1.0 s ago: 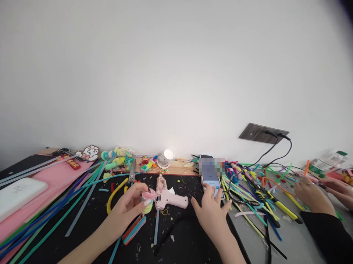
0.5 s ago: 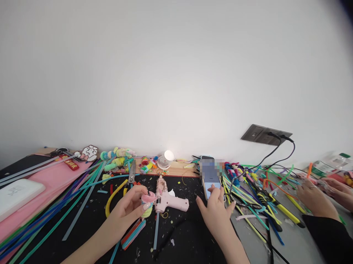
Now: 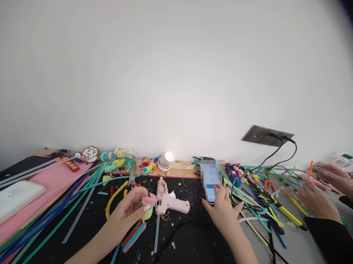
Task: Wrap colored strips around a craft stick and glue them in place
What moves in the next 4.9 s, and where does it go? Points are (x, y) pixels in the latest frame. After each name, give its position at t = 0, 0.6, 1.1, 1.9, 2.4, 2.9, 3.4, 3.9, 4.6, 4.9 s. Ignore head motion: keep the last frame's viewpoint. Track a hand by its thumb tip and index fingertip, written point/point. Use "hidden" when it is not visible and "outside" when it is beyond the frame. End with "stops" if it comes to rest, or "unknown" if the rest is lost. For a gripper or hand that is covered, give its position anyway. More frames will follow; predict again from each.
right hand: (208, 198)/(213, 189) (211, 192)/(216, 182) (213, 188)/(218, 176) (210, 183)/(217, 169) (210, 184)/(217, 169) (212, 186)/(219, 170) (210, 186)/(217, 169) (211, 185)/(218, 169) (212, 195)/(219, 175) (205, 184)/(206, 172)

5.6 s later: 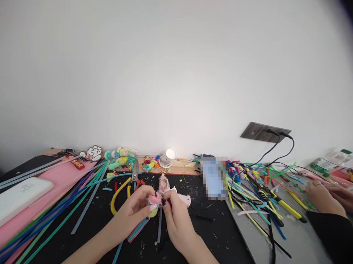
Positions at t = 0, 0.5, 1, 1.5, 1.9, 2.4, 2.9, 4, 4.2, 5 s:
pink, blue and yellow pipe-cleaner coil: (154, 203) (156, 205) (155, 202) (152, 194) (152, 194) (148, 192) (143, 191) (145, 190) stops
left hand: (155, 202)/(155, 199) (155, 203)/(156, 199) (154, 200)/(156, 196) (150, 195)/(152, 194) (150, 196)/(151, 194) (147, 190)/(150, 185) (148, 193)/(143, 184) (146, 186)/(145, 178) stops
right hand: (166, 200)/(163, 207) (167, 201)/(163, 206) (169, 200)/(162, 200) (165, 205)/(158, 194) (160, 208)/(155, 191) (178, 197)/(173, 185) (180, 207)/(175, 189) (166, 201)/(162, 199) stops

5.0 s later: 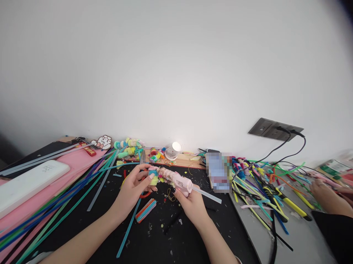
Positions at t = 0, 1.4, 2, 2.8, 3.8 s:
pink, blue and yellow pipe-cleaner coil: (154, 177) (164, 189) (163, 191) (162, 192) (165, 193)
left hand: (155, 173)/(152, 167) (164, 187)/(164, 181) (161, 183)/(161, 182) (162, 186)/(160, 183) (165, 191)/(162, 186)
right hand: (175, 188)/(171, 187) (164, 201)/(166, 180) (165, 200)/(164, 182) (165, 200)/(163, 182) (169, 194)/(165, 181)

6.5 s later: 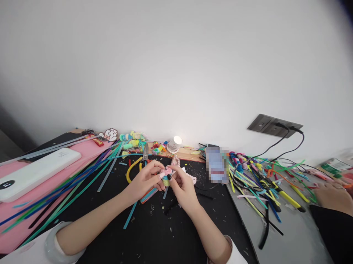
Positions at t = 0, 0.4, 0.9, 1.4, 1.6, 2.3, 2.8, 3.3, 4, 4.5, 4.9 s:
pink, blue and yellow pipe-cleaner coil: (167, 177) (167, 177) (167, 177) (166, 177) (166, 177) (166, 178) (166, 178) (166, 178) (166, 178) (165, 174) (160, 167)
left hand: (166, 173)/(164, 172) (166, 173)/(164, 172) (166, 173)/(164, 172) (167, 173)/(164, 172) (167, 173)/(165, 172) (167, 173)/(164, 172) (167, 173)/(164, 172) (167, 175)/(164, 172) (167, 179)/(165, 172) (167, 176)/(164, 168) (162, 168)/(158, 159)
right hand: (169, 177)/(166, 169) (169, 177)/(166, 170) (169, 176)/(166, 170) (169, 176)/(166, 170) (169, 176)/(166, 170) (169, 176)/(165, 171) (169, 175)/(165, 170) (169, 175)/(165, 170) (169, 176)/(165, 171) (175, 173)/(169, 167) (181, 171)/(177, 168)

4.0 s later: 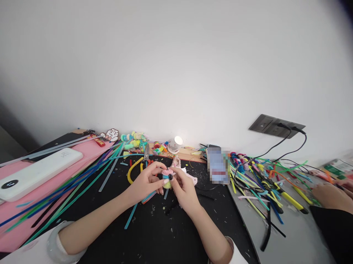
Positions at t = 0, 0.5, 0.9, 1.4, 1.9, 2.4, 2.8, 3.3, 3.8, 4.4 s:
pink, blue and yellow pipe-cleaner coil: (167, 178) (165, 174) (161, 167) (158, 164) (160, 166) (165, 174) (169, 172) (175, 168) stops
left hand: (168, 179)/(166, 172) (168, 177)/(165, 168) (163, 168)/(159, 159) (159, 165)/(155, 155) (162, 168)/(158, 157) (164, 181)/(159, 170) (167, 183)/(161, 171) (141, 153)/(144, 158) (115, 144)/(116, 149) (111, 145)/(112, 151)
right hand: (170, 176)/(166, 172) (176, 173)/(170, 168) (182, 172)/(178, 168) (185, 170)/(185, 180) (177, 172)/(176, 183) (165, 181)/(166, 176) (169, 177)/(171, 175) (175, 173)/(177, 171) stops

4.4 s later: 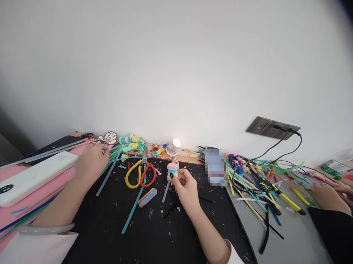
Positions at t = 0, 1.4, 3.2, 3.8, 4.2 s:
pink, blue and yellow pipe-cleaner coil: (173, 171) (168, 174) (190, 165) (178, 168) (181, 167)
long pink pipe cleaner: hidden (94, 194) (132, 178) (140, 174) (141, 182)
left hand: (109, 148)/(110, 154) (156, 188)/(159, 190) (155, 181)/(156, 181) (156, 176)/(157, 177) (149, 166)/(152, 160)
right hand: (172, 176)/(174, 175) (172, 176)/(166, 171) (187, 168)/(187, 164) (177, 171)/(177, 167) (179, 170)/(180, 169)

